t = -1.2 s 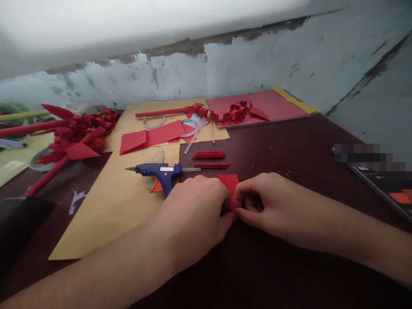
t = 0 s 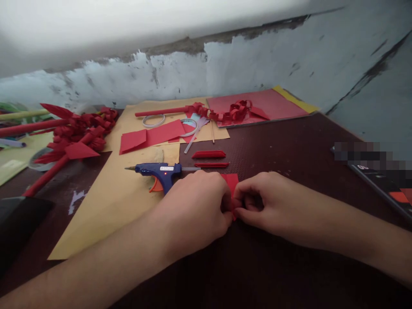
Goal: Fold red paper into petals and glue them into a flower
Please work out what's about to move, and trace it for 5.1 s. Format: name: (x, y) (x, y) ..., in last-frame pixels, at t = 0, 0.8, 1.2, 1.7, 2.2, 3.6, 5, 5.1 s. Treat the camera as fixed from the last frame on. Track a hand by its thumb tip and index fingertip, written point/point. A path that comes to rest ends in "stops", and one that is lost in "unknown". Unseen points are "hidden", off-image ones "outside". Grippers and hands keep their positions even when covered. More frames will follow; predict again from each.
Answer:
left hand: (227, 212)/(226, 221) (228, 213)/(223, 221) (231, 212)/(230, 221) (227, 212)/(229, 220) (230, 213)/(229, 223) (222, 212)/(226, 222) (222, 210)/(218, 219) (218, 207)/(219, 217)

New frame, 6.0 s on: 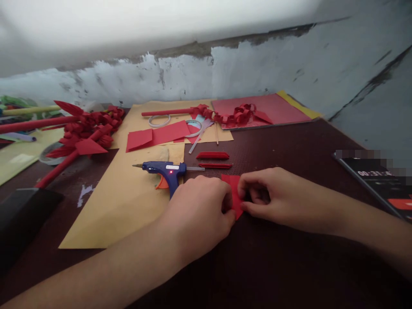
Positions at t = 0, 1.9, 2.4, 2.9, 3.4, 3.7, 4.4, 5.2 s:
folded red paper petal: (235, 194) (235, 185) (232, 168) (249, 174) (235, 156) (227, 161) (230, 165) (234, 165)
left hand: (231, 211)/(224, 215) (219, 191)/(227, 195) (221, 179)/(222, 181) (236, 175)/(225, 168) (211, 154)/(208, 148) (206, 142)/(209, 156) (219, 166)/(216, 176) (223, 163)/(222, 177)

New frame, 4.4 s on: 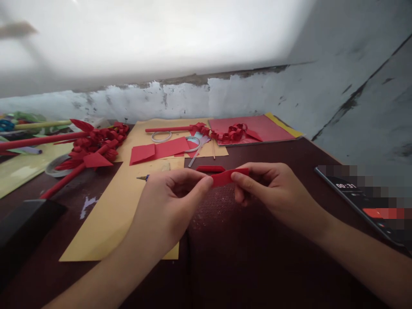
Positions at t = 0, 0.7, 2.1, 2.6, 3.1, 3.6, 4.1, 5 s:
folded red paper petal: (225, 178) (228, 178) (230, 184) (229, 190) (236, 193) (232, 207) (234, 214) (235, 218)
right hand: (227, 178)/(236, 194) (228, 178)/(224, 177) (221, 182)/(215, 179) (218, 189)/(214, 184) (223, 180)/(229, 199) (218, 196)/(226, 212) (216, 211)/(221, 220) (224, 201)/(232, 225)

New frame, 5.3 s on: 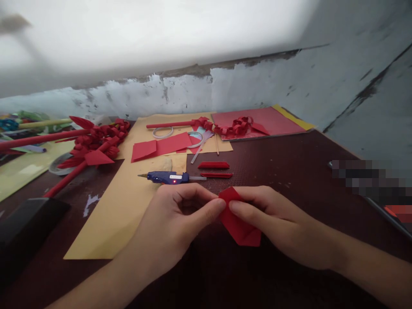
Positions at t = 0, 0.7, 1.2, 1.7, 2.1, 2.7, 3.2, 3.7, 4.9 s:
folded red paper petal: (240, 219) (242, 224) (241, 226) (242, 227) (243, 225) (242, 228) (242, 230) (243, 237) (239, 221)
left hand: (229, 202)/(227, 213) (224, 193)/(228, 207) (220, 200)/(223, 212) (217, 202)/(222, 211) (219, 202)/(223, 215) (217, 203)/(220, 216) (216, 205)/(221, 218) (216, 207)/(220, 220) (217, 212)/(219, 226)
right hand: (223, 209)/(236, 227) (222, 217)/(237, 231) (221, 217)/(234, 233) (221, 214)/(239, 233) (220, 212)/(231, 229) (224, 201)/(245, 234) (221, 220)/(230, 235) (221, 233)/(238, 245) (221, 211)/(224, 215)

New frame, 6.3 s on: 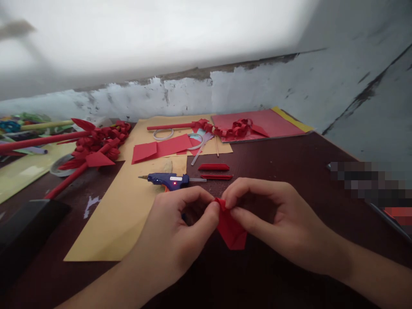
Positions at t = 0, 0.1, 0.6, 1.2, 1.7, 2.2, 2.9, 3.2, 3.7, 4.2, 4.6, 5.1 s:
folded red paper petal: (231, 225) (232, 225) (235, 231) (244, 207) (243, 197) (229, 188) (225, 179) stops
left hand: (217, 206)/(222, 219) (218, 206)/(222, 220) (220, 197)/(220, 219) (219, 202)/(220, 217) (223, 207)/(222, 221) (228, 207)/(222, 223) (225, 200)/(223, 214) stops
right hand: (227, 210)/(227, 213) (224, 214)/(226, 212) (223, 215)/(228, 210) (225, 207)/(228, 191) (228, 202)/(231, 181) (232, 189)/(234, 166) (225, 208)/(228, 202) (227, 207)/(235, 206) (226, 206)/(231, 201) (229, 200)/(229, 205) (230, 200)/(228, 205) (232, 200)/(230, 206)

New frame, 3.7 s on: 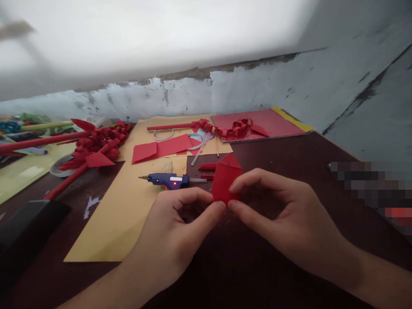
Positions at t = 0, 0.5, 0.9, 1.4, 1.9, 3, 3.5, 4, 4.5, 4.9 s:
folded red paper petal: (226, 179) (223, 181) (224, 181) (225, 181) (228, 178) (234, 179) (233, 181) stops
left hand: (226, 202)/(224, 217) (223, 199)/(223, 221) (222, 201)/(223, 220) (224, 201)/(224, 219) (223, 203)/(224, 220) (229, 205)/(230, 220) (230, 206)/(228, 223) (231, 208)/(229, 222) (230, 209)/(226, 222) (232, 211)/(231, 223)
right hand: (226, 207)/(231, 201) (229, 200)/(229, 205) (230, 200)/(228, 205) (232, 200)/(230, 206) (234, 202)/(232, 207) (236, 203)/(240, 199) (235, 202)/(241, 199) (234, 201)/(243, 199) (234, 199)/(269, 207) (233, 200)/(268, 203)

